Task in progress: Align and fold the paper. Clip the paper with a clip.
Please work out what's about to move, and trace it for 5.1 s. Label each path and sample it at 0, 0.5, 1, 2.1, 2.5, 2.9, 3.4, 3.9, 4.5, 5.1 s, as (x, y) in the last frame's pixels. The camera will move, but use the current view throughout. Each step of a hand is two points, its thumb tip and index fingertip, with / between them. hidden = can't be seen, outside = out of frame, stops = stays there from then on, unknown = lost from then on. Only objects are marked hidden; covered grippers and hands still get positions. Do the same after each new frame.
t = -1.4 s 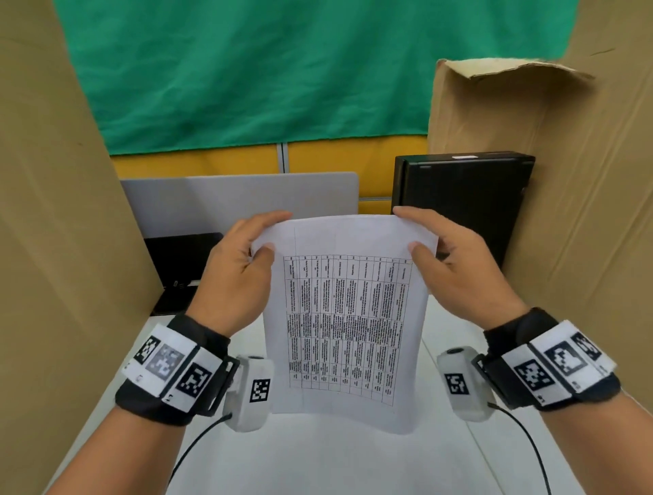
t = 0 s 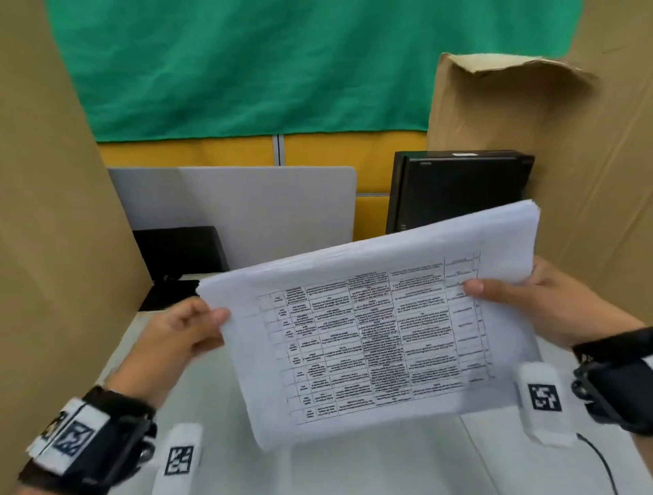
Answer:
stack of printed white paper: (380, 329) (334, 343) (329, 350) (325, 308) (319, 319) (322, 341) (314, 406) (305, 413) (310, 424) (310, 424)
light blue binder clip: hidden hidden hidden hidden hidden hidden (329, 298) (330, 301) (308, 304) (315, 322)
left hand: (237, 321)/(232, 316) (262, 339)/(264, 325) (253, 342)/(254, 335) (287, 292)/(284, 261) (282, 314)/(280, 288) (284, 318)/(289, 308) (265, 311)/(280, 300) (264, 332)/(279, 326) (274, 337)/(288, 329) (275, 335)/(289, 327)
right hand: (470, 291)/(446, 271) (399, 348)/(389, 323) (399, 358)/(396, 337) (369, 293)/(359, 275) (356, 323)/(351, 302) (360, 328)/(351, 314) (355, 368)/(357, 385) (333, 294)/(339, 303) (312, 301)/(313, 302) (322, 323)/(322, 319)

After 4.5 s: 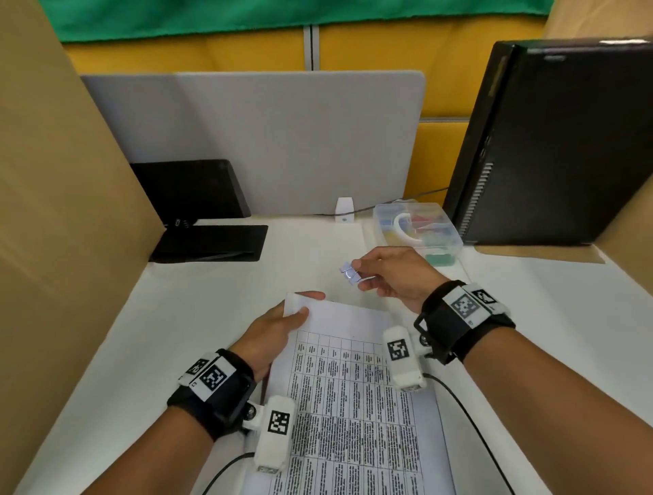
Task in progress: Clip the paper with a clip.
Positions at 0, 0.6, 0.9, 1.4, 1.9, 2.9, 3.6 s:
stack of printed white paper: (350, 424) (349, 423) (350, 428) (349, 431) (349, 430) (392, 393) (340, 356)
light blue binder clip: (351, 274) (361, 298) (356, 305) (357, 305) (357, 309) (451, 161) (341, 279)
left hand: (305, 310)/(322, 300) (307, 308)/(323, 298) (309, 312)/(326, 301) (309, 313)/(328, 302) (306, 311)/(321, 298) (249, 189)/(285, 103) (277, 386)/(267, 400)
right hand: (355, 266)/(356, 267) (367, 295)/(366, 290) (362, 301)/(359, 296) (359, 300)/(356, 295) (353, 287)/(346, 287) (573, 273)/(528, 215) (414, 375)/(417, 385)

